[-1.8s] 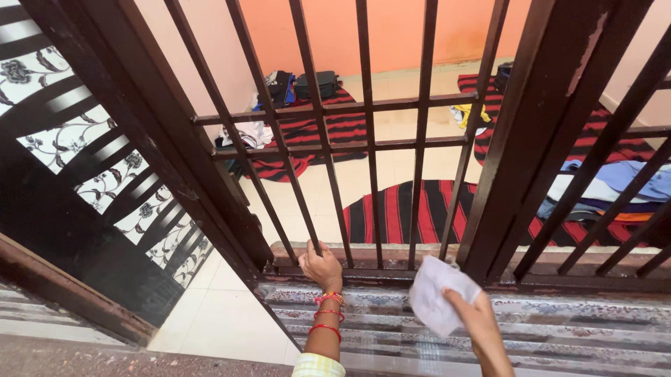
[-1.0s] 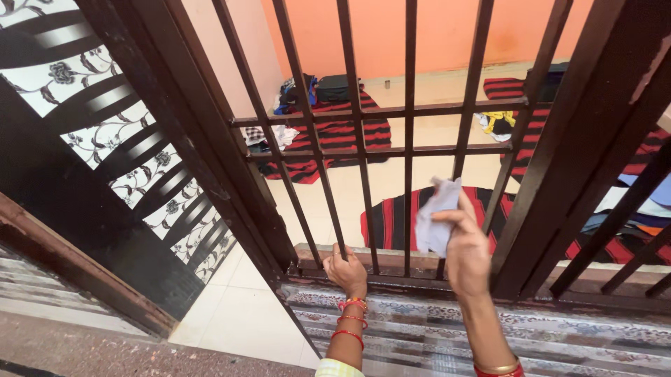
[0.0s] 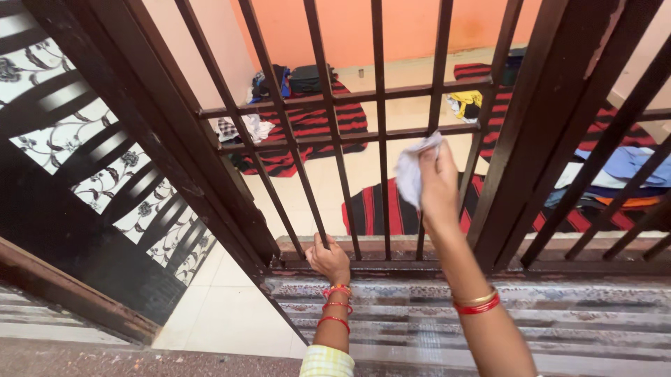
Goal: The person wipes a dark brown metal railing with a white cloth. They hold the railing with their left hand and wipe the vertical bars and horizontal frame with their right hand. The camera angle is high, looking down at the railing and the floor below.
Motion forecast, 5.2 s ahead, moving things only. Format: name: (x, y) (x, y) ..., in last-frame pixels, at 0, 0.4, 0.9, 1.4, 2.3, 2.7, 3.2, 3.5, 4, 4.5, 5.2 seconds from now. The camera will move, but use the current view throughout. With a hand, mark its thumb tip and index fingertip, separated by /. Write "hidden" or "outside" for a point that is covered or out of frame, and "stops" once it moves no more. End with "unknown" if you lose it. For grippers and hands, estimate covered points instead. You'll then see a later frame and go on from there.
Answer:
white cloth: (413, 171) (404, 261) (415, 269) (379, 275) (418, 267) (299, 262) (310, 269) (379, 269) (419, 294) (456, 161) (467, 210)
left hand: (328, 239)/(330, 240) (330, 241)/(332, 241) (330, 239)/(332, 240) (328, 237)/(330, 239) (329, 236)/(328, 236) (336, 236)/(339, 236) (339, 249)/(349, 242) (342, 244)/(350, 241) (329, 238)/(329, 230) (326, 235)/(324, 228) (323, 233)/(318, 227)
right hand: (429, 150)/(418, 144) (417, 252)/(421, 246) (434, 279)/(427, 259) (393, 283)/(388, 264) (397, 274)/(399, 261) (315, 272)/(304, 253) (318, 277)/(319, 266) (375, 277)/(386, 269) (428, 292)/(421, 274) (453, 187)/(461, 164) (454, 218)/(464, 206)

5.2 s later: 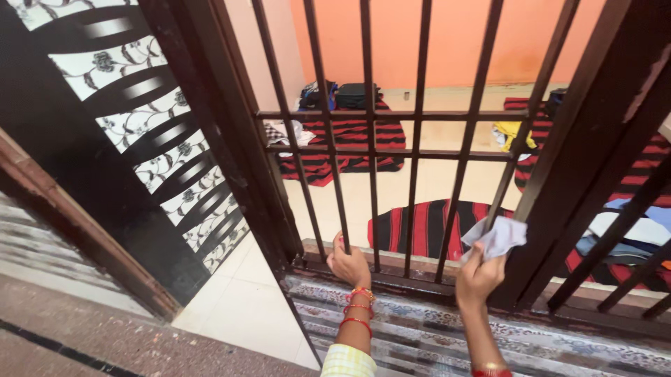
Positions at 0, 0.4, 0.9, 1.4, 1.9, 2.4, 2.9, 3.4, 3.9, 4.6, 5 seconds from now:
white cloth: (496, 237) (503, 315) (633, 187) (648, 145) (545, 294) outside (666, 191) (585, 283) (587, 302) (412, 297) (372, 261)
left hand: (347, 238)/(343, 231) (350, 245)/(347, 233) (351, 249)/(351, 237) stops
right hand: (480, 243)/(492, 232) (522, 306)/(516, 297) (592, 210)/(625, 176) (630, 154)/outside (545, 292)/(544, 286) outside outside (585, 273)/(582, 269) (585, 313)/(585, 304) (413, 304)/(410, 283) (353, 294)/(353, 292)

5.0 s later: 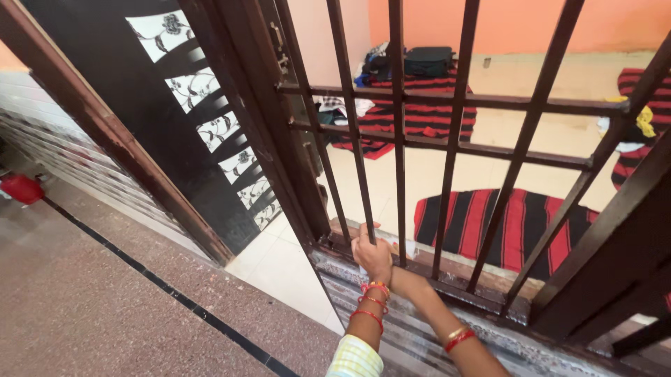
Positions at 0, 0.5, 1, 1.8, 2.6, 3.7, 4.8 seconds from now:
white cloth: (404, 248) (438, 289) (443, 301) outside outside outside outside
left hand: (375, 236)/(377, 224) (378, 238)/(380, 227) (378, 236)/(382, 224) (385, 236)/(371, 223) (541, 267)/(489, 253) (538, 274)/(487, 249) (544, 276)/(489, 250)
right hand: (378, 279)/(379, 277) (426, 291)/(446, 264) (444, 318)/(440, 284) outside outside (650, 360)/(650, 349) outside

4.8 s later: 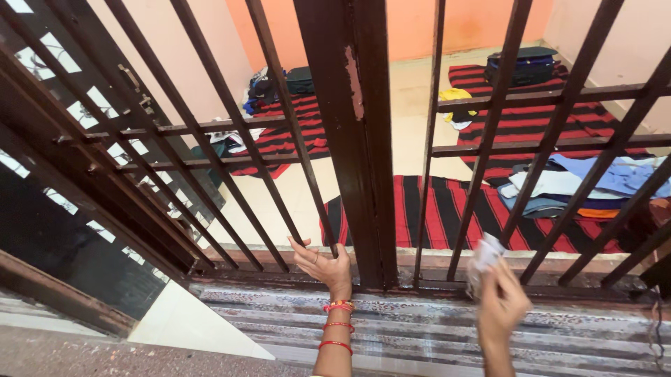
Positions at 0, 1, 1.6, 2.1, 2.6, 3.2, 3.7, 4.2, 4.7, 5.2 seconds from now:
white cloth: (484, 262) (445, 264) (463, 281) (558, 180) (510, 184) (474, 259) (490, 268) (514, 228) (546, 177) (520, 256)
right hand: (489, 268)/(496, 255) (455, 248)/(444, 246) (474, 286)/(475, 272) (527, 213)/(536, 197) (526, 169)/(539, 167) (479, 264)/(488, 267) (494, 277)/(501, 273) (521, 241)/(525, 240) (558, 187)/(554, 188) (530, 255)/(529, 255)

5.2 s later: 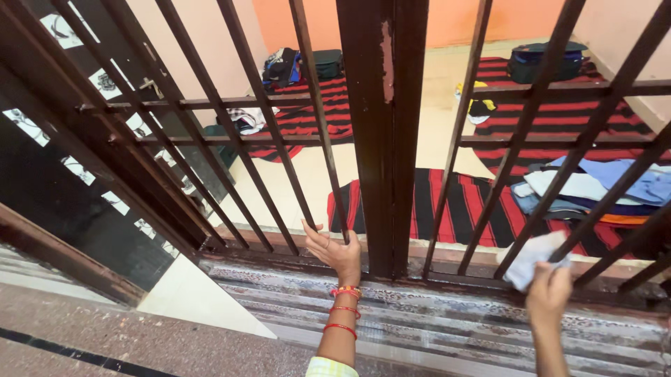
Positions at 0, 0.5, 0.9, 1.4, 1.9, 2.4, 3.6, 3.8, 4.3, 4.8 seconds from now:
white cloth: (536, 260) (540, 267) (549, 318) outside (642, 232) (596, 264) outside outside (630, 303) (460, 278)
right hand: (547, 260)/(546, 260) (546, 272)/(540, 274) (576, 327)/(571, 314) outside (650, 217)/(657, 218) (591, 278)/(582, 281) outside (660, 251)/(651, 256) (603, 329)/(610, 310) (431, 295)/(446, 277)

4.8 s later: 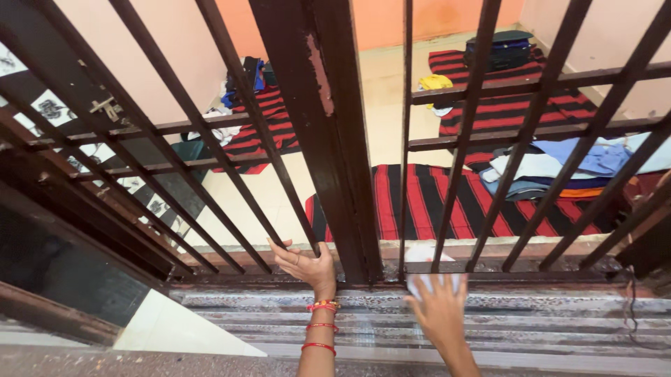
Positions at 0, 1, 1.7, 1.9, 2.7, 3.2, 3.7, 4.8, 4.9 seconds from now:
white cloth: (432, 274) (537, 286) (475, 299) (561, 293) (434, 257) (321, 103) (352, 155) (386, 253) (364, 236)
left hand: (321, 245)/(269, 240) (321, 245)/(269, 241) (322, 247)/(271, 243) (321, 246)/(270, 241) (325, 242)/(275, 238) (326, 240)/(279, 236) (321, 241)/(279, 237) (255, 227)/(187, 212) (249, 231)/(194, 210)
right hand: (407, 296)/(419, 275) (520, 294)/(529, 279) (478, 316)/(470, 292) (556, 311)/(557, 289) (426, 287)/(434, 255) (295, 146)/(303, 85) (321, 174)/(382, 151) (382, 272)/(391, 247) (367, 248)/(369, 230)

